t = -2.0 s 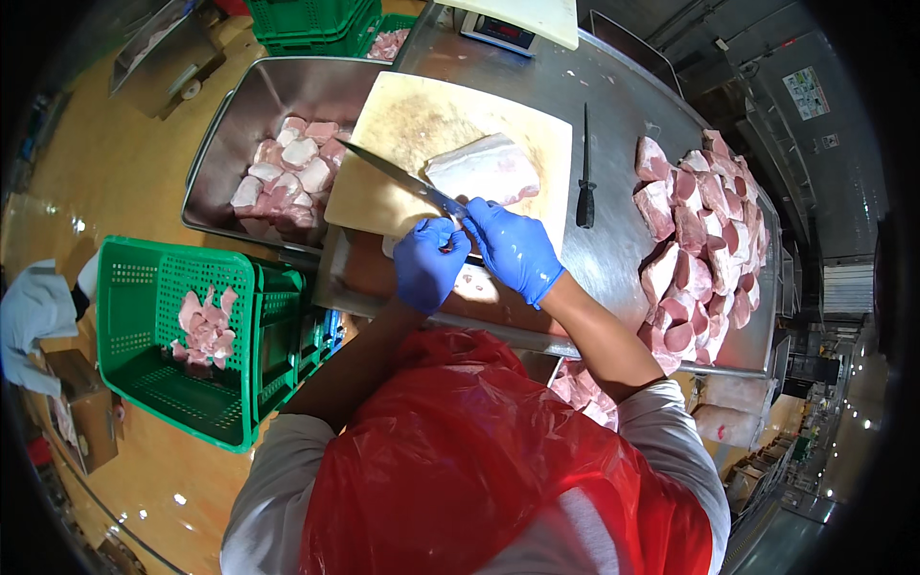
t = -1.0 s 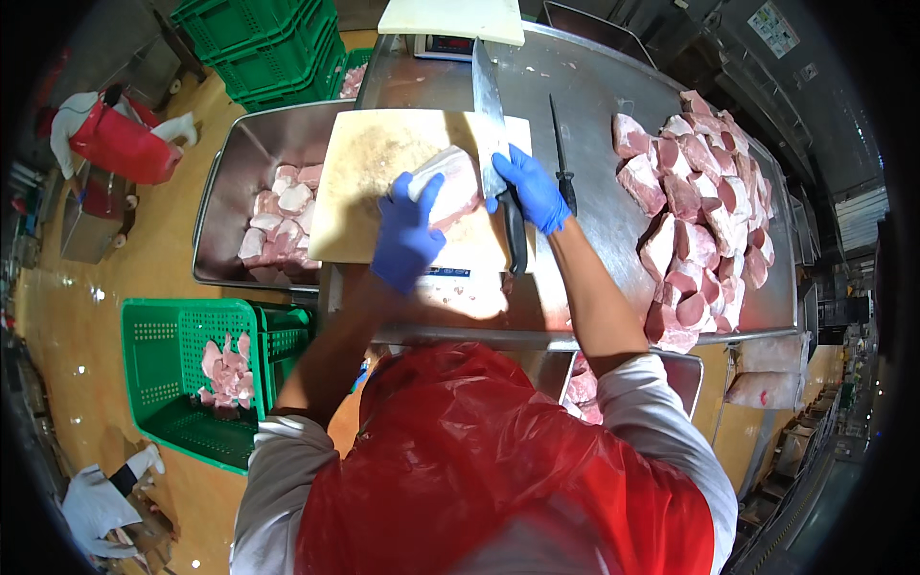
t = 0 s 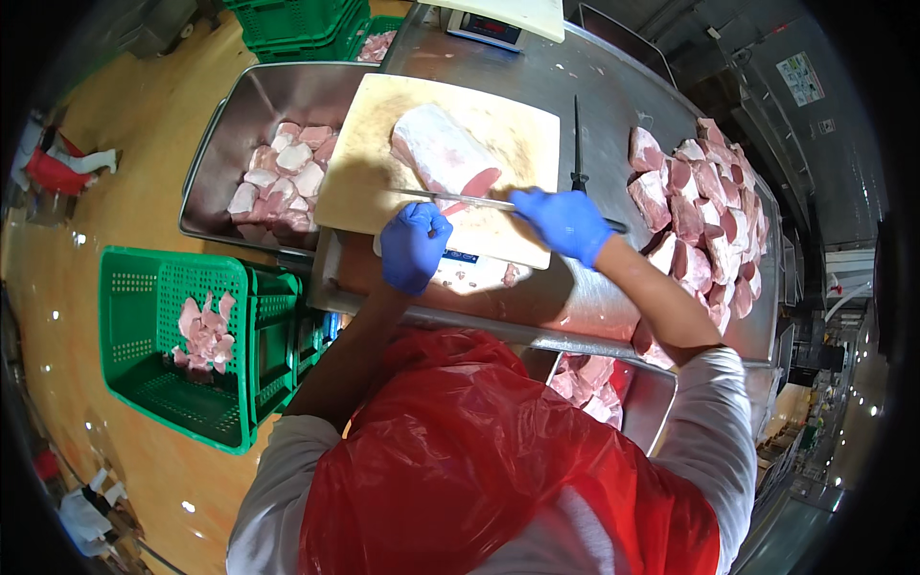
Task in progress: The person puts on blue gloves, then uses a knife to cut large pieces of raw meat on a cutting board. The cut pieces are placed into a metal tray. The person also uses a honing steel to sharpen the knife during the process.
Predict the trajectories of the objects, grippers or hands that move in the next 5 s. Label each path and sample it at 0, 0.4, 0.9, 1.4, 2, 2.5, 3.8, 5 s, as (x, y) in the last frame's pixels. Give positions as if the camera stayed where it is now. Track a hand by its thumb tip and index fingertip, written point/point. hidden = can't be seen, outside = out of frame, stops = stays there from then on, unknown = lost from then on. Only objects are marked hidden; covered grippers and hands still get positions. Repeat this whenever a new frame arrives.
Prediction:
large black-handled knife: (496, 204) (556, 178) (553, 200) (515, 166) (615, 292) (638, 458) (583, 298) (497, 276)
pork chunk with patchy fat: hidden hidden hidden hidden (686, 347) (671, 355) (430, 158) (471, 165)
small pink pork trimming: (448, 207) (448, 206) (428, 224) hidden hidden hidden hidden hidden
left hand: (441, 219)/(436, 223) (438, 218)/(434, 208) (411, 239)/(408, 233) (141, 347)/(136, 333) (529, 248)/(549, 234) (676, 345)/(690, 307) (453, 179)/(430, 126) (411, 196)/(406, 199)
right hand: (527, 214)/(520, 203) (585, 197)/(588, 190) (585, 203)/(574, 195) (514, 145)/(496, 154) (609, 312)/(593, 310) (629, 461)/(619, 459) (578, 315)/(566, 327) (534, 327)/(534, 311)

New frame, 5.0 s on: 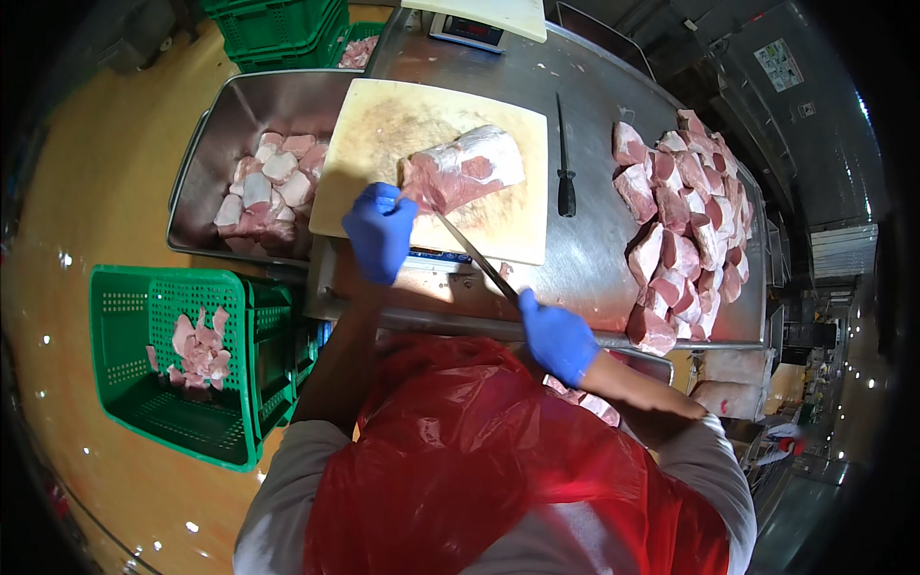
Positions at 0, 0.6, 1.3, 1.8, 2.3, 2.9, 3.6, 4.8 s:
large black-handled knife: (492, 273) (414, 168) (413, 167) (562, 280) (536, 137) (519, 212) (508, 236) (491, 226)
pork chunk with patchy fat: (466, 170) (466, 170) (466, 170) (466, 170) (473, 159) (424, 164) stops
lean pork flap: (414, 187) (400, 185) (365, 197) hidden hidden hidden hidden hidden
left hand: (402, 199)/(397, 203) (401, 196)/(394, 193) (343, 197)/(340, 188) (128, 306)/(103, 301) (463, 197)/(451, 135) (374, 207)/(370, 183) (371, 223)/(365, 221) (320, 245)/(311, 241)
right hand: (532, 321)/(531, 305) (442, 220)/(447, 211) (429, 210)/(437, 197) (559, 302)/(571, 301) (537, 127)/(525, 140) (521, 256)/(520, 254) (554, 259)/(551, 251) (536, 240)/(526, 226)

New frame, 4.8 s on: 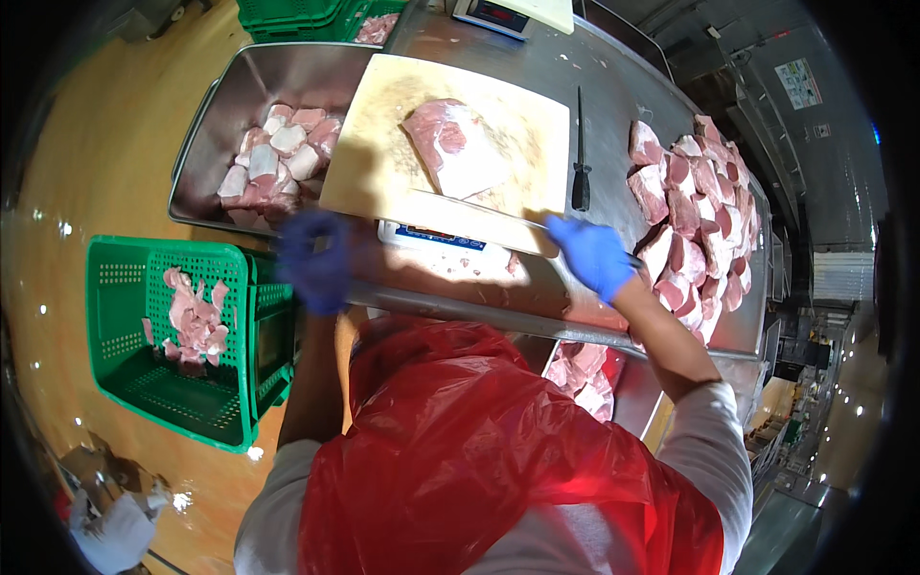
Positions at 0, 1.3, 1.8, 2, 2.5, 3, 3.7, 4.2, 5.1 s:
large black-handled knife: (510, 217) (598, 373) (606, 455) (617, 445) (630, 347) (597, 222) (551, 143) (425, 177) (535, 218)
thick pork loin chunk: (651, 335) (651, 335) (656, 337) (648, 329) (607, 258) (439, 158) stops
thin pork sliver: hidden hidden hidden hidden hidden hidden hidden (422, 194) (379, 228)
left hand: (334, 222)/(325, 217) (593, 280)/(616, 273) (640, 341)/(657, 323) (641, 321)/(644, 306) (542, 234)/(546, 210) (501, 270)/(513, 269) (373, 200)/(367, 181) (407, 197)/(402, 198) (358, 234)/(351, 224)
right hand: (555, 236)/(546, 221) (590, 386)/(574, 393) (596, 459)/(586, 458) (609, 449)/(600, 446) (624, 355)/(615, 356) (593, 238)/(577, 247) (541, 165)/(533, 175) (462, 207)/(466, 197) (579, 240)/(572, 230)

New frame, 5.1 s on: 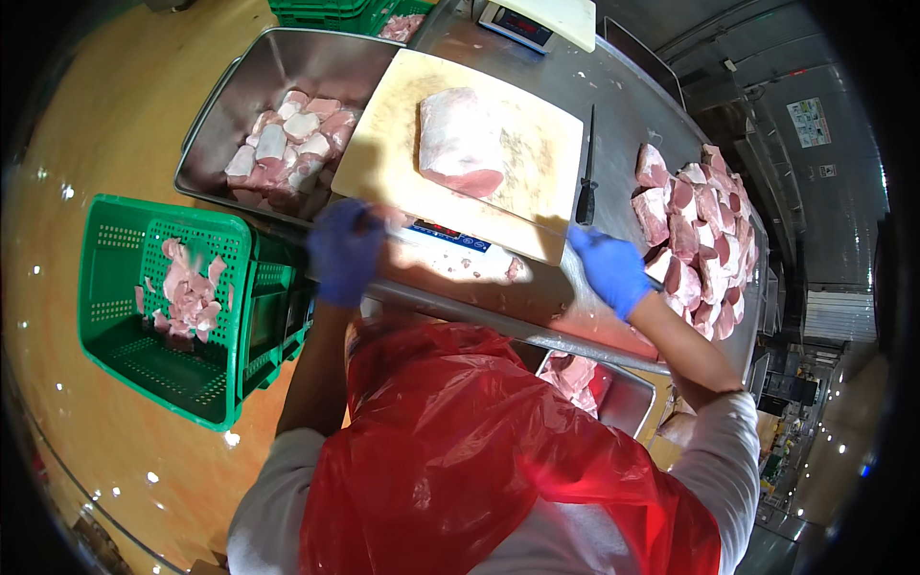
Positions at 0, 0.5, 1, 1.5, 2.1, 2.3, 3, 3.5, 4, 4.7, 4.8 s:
large black-handled knife: (539, 224) (607, 207) (535, 196) (505, 228) (472, 145) (454, 136) (594, 254) (595, 239) (507, 192) (598, 206) (582, 189)
thick pork loin chunk: (463, 141) (467, 141) (502, 145) (502, 145) (502, 145) (502, 145) (502, 145) (485, 157) (475, 157) stops
left hand: (364, 221)/(359, 210) (457, 161)/(410, 121) (464, 225)/(464, 195) (382, 203)/(386, 191) (452, 177)/(444, 181) (444, 178)/(435, 181) (260, 197)/(241, 180) (493, 191)/(515, 197) (474, 210)/(472, 193) (477, 225)/(485, 213) (484, 205)/(489, 189)
right hand: (580, 250)/(574, 239) (571, 238)/(585, 208) (542, 245)/(550, 219) (531, 269)/(528, 249) (481, 192)/(492, 172) (469, 177)/(474, 163) (578, 290)/(591, 281) (579, 280)/(590, 274) (523, 243)/(531, 232) (605, 240)/(614, 234) (582, 228)/(591, 222)

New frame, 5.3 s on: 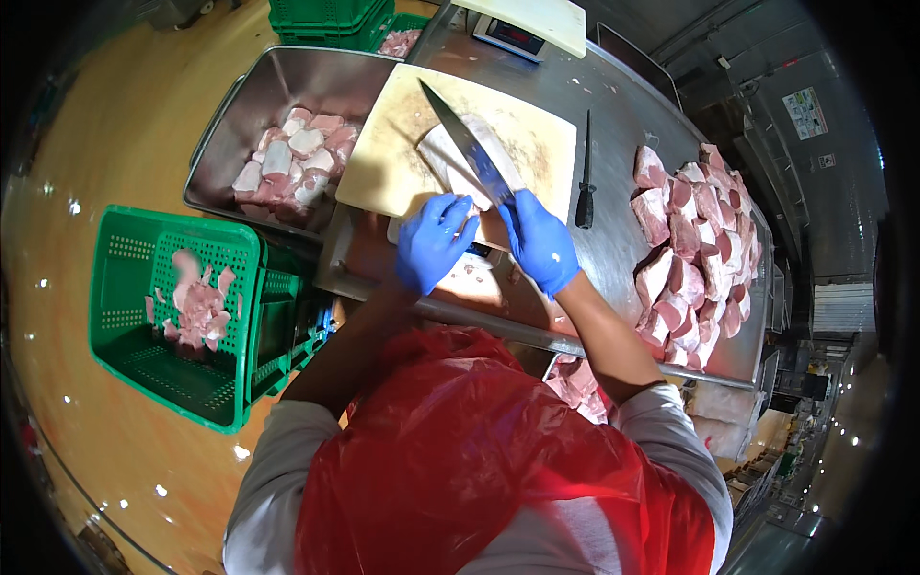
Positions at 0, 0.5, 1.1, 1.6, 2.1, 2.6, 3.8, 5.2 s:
large black-handled knife: (486, 170) (569, 238) (541, 229) (474, 211) (608, 241) (598, 178) (553, 249) (499, 251)
thick pork loin chunk: (469, 161) (469, 161) (469, 161) (469, 161) (469, 161) (499, 168) stops
fatty pork strip: hidden (462, 213) (460, 211) (448, 215) (178, 249) hidden hidden hidden
left hand: (470, 221)/(470, 204) (456, 226)/(451, 214) (452, 227)/(451, 219) (443, 231)/(440, 226) (190, 276)/(180, 261) (497, 197)/(522, 138) (478, 180)/(452, 159) (405, 199)/(387, 185)
right hand: (502, 214)/(512, 207) (607, 258)/(608, 249) (578, 246)/(570, 234) (501, 239)/(490, 217) (608, 268)/(613, 264) (585, 216)/(587, 214) (578, 307)/(583, 295) (520, 283)/(522, 274)

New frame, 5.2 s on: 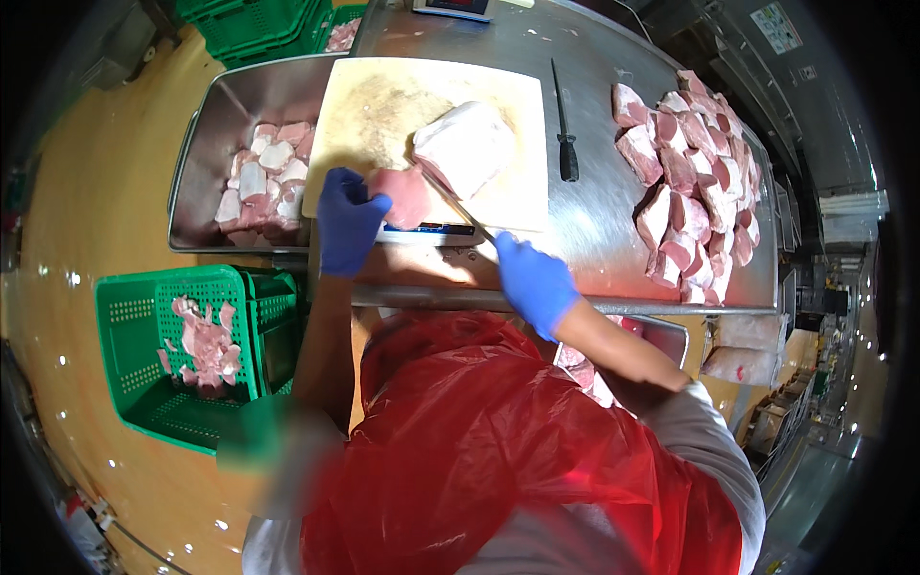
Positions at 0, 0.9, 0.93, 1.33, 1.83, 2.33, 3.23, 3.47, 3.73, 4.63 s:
large black-handled knife: (482, 230) (596, 183) (592, 184) (657, 302) (642, 362) (655, 398) (624, 249) (609, 236) (608, 233) (539, 185)
long fat-capped pork piece: (653, 218) (653, 218) (653, 218) (653, 218) (658, 212) (652, 201) (452, 141) (450, 151) (450, 151) (472, 159)
left hand: (373, 198)/(353, 187) (486, 170)/(488, 99) (482, 166)/(490, 104) (322, 83)/(316, 32) (637, 248)/(650, 216) (640, 223)/(653, 208) (495, 212)/(490, 163) (394, 219)/(395, 201) (282, 125)/(285, 114) (461, 127)/(455, 112)
right hand: (509, 260)/(511, 249) (588, 194)/(590, 191) (583, 199)/(585, 196) (644, 321)/(646, 320) (631, 374)/(630, 376) (642, 406)/(638, 408) (618, 271)/(615, 274) (600, 257)/(599, 261) (598, 245)/(594, 236) (538, 202)/(525, 193)

